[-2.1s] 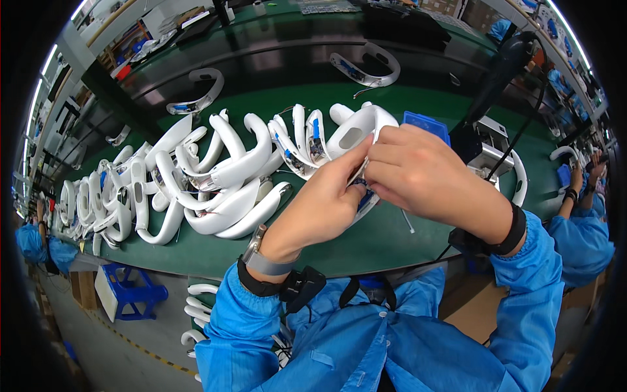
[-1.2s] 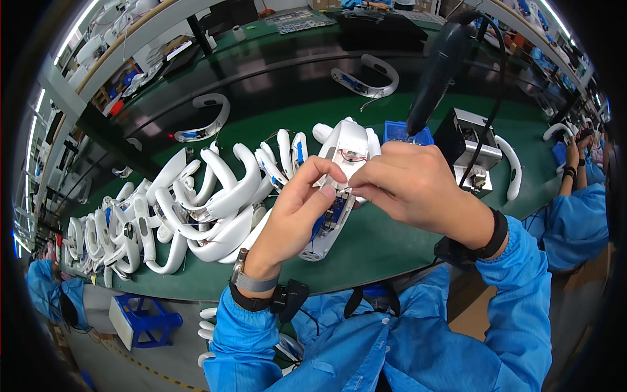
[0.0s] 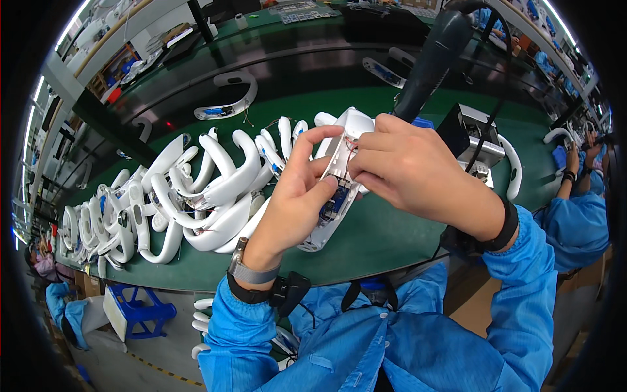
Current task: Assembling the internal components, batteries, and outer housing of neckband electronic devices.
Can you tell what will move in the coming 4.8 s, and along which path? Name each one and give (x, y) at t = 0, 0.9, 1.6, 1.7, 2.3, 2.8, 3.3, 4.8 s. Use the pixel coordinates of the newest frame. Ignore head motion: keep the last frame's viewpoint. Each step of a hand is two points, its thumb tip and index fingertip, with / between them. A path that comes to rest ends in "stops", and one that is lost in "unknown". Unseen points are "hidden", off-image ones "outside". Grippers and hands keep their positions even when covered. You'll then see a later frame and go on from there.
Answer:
white neckband housing: (338, 171) (342, 170) (336, 77) (338, 74) (424, 73) stops
white neckband housing: (235, 101) (235, 101) (235, 101) (235, 101) (235, 101) (325, 54) (280, 51) (173, 185)
left hand: (341, 181)/(341, 131) (342, 189)/(334, 123) (331, 71)/(322, 43) (340, 67)/(333, 41) (347, 83)/(361, 65) (320, 85)/(315, 83) (259, 95)/(261, 82) (161, 213)/(163, 196)
right hand: (364, 179)/(365, 169) (371, 186)/(369, 175) (400, 169)/(395, 164) (393, 168)/(388, 163) (365, 175)/(361, 170) (365, 174)/(359, 172) (387, 159)/(380, 157) (382, 159)/(377, 158)

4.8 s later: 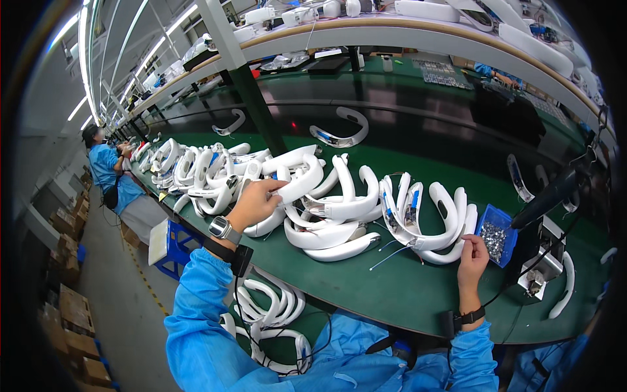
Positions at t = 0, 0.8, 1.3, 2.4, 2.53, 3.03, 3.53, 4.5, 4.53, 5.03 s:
white neckband housing: (300, 182) (313, 179) stops
white neckband housing: (347, 133) (347, 133) (383, 132) (440, 199) (441, 207) (452, 213) (450, 214) (449, 209) stops
left hand: (277, 198)/(285, 185) (351, 127)/(355, 110) (384, 160)/(374, 150) (421, 189)/(430, 179) (419, 214)/(429, 196) (432, 220)/(438, 223) (430, 217)/(439, 220) (404, 179)/(411, 186) (403, 179)/(409, 186) (427, 217)/(436, 215)
right hand: (468, 240)/(464, 239) (468, 244)/(464, 242) (465, 247)/(462, 244) (472, 266)/(472, 263) (473, 270)/(474, 268) (472, 263)/(470, 265) (473, 262)/(472, 263) (478, 253)/(474, 252) (479, 253)/(474, 253) (479, 266)/(478, 268)

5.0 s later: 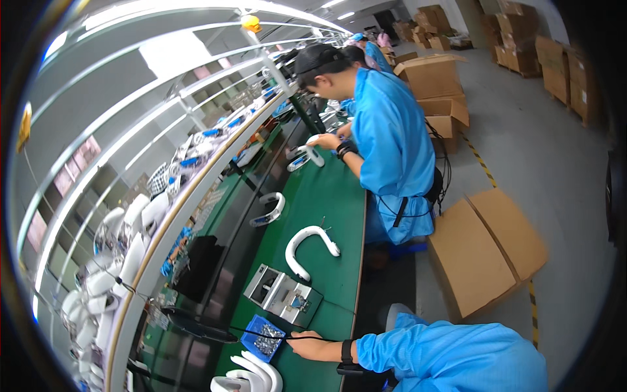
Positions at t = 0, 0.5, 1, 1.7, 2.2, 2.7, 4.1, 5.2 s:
white neckband housing: (227, 384) (230, 391) outside outside outside stops
right hand: (292, 345)/(295, 345) (300, 347)/(303, 344) (303, 343)/(305, 340) (274, 337)/(274, 334) (266, 340)/(265, 338) (242, 391)/(241, 390) (218, 318)/(206, 296) (303, 347)/(302, 343)

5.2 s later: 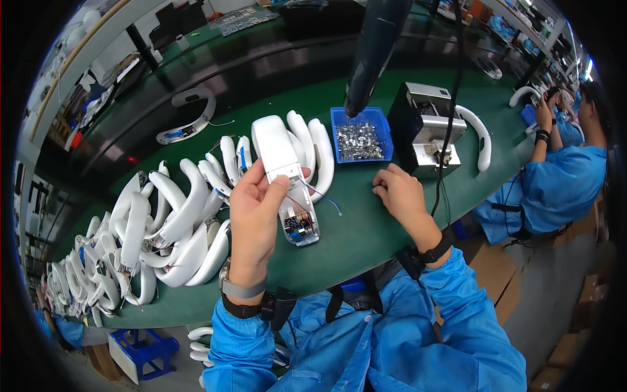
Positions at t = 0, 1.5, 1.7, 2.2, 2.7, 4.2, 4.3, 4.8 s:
white neckband housing: (285, 176) (272, 163) (281, 159) (286, 169) (280, 165) (289, 196) stops
dark electric screwdriver: (375, 49) (372, 51) (381, 58) (393, 38) (356, 34) (301, 56) stops
left hand: (282, 175)/(283, 152) (299, 175)/(301, 171) (310, 181)/(308, 174) (301, 183)/(305, 177) (300, 181)/(308, 179) (285, 180)/(253, 132) (287, 179)/(256, 131) (291, 178)/(260, 129)
right hand: (376, 189)/(380, 185) (382, 46)/(362, 24) (356, 56)/(332, 22) (316, 31)/outside (217, 31)/outside outside/(208, 80) outside/(210, 83) outside/(222, 92)

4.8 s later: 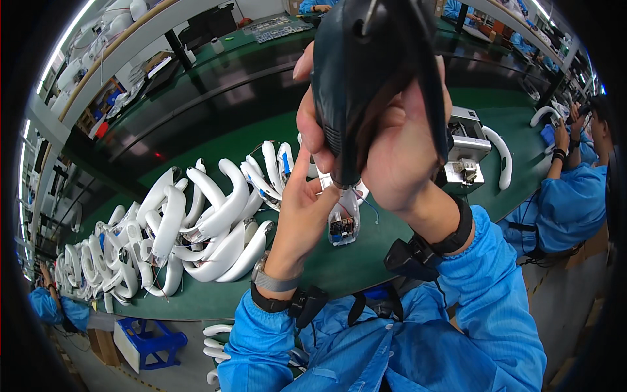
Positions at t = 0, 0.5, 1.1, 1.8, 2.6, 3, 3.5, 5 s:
white neckband housing: (341, 201) (336, 180) (334, 179) (329, 182) (326, 175) (314, 175) (323, 173) (339, 162)
dark electric screwdriver: (361, 78) (459, 103) (441, 70) (441, 70) (441, 70) (441, 70) (434, 92) (499, 150)
left hand: (342, 184)/(313, 137) (338, 183)/(327, 139) (335, 185)/(327, 147) (329, 187)/(342, 169) (337, 196)/(338, 190) (347, 204)/(345, 194) (355, 200)/(356, 195) (374, 212)/(368, 202)
right hand: (394, 45)/(325, 102) (520, 84)/(432, 54) (481, 132)/(478, 110) (411, 198)/(412, 196) (345, 193)/(354, 185) (364, 201)/(356, 195) (461, 57)/(390, 34) (540, 114)/(474, 80)

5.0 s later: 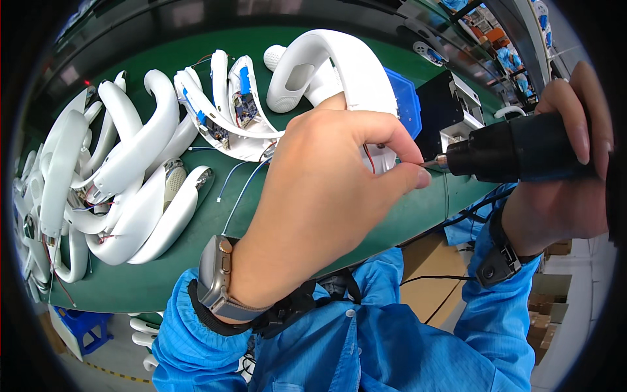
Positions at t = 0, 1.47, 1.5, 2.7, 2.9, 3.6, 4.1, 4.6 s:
white neckband housing: (358, 88) (347, 106) (345, 105) (366, 113) (364, 121) (361, 113) (360, 137) (367, 114)
dark electric screwdriver: (529, 149) (562, 74) (565, 75) (564, 90) (567, 104) hidden hidden hidden
left hand: (397, 179)/(394, 162) (379, 148)/(347, 71) (378, 148)/(349, 73) (347, 187)/(345, 146) (341, 160)/(340, 122) (333, 125)/(337, 102) (321, 145)/(329, 120) (355, 153)/(341, 148)

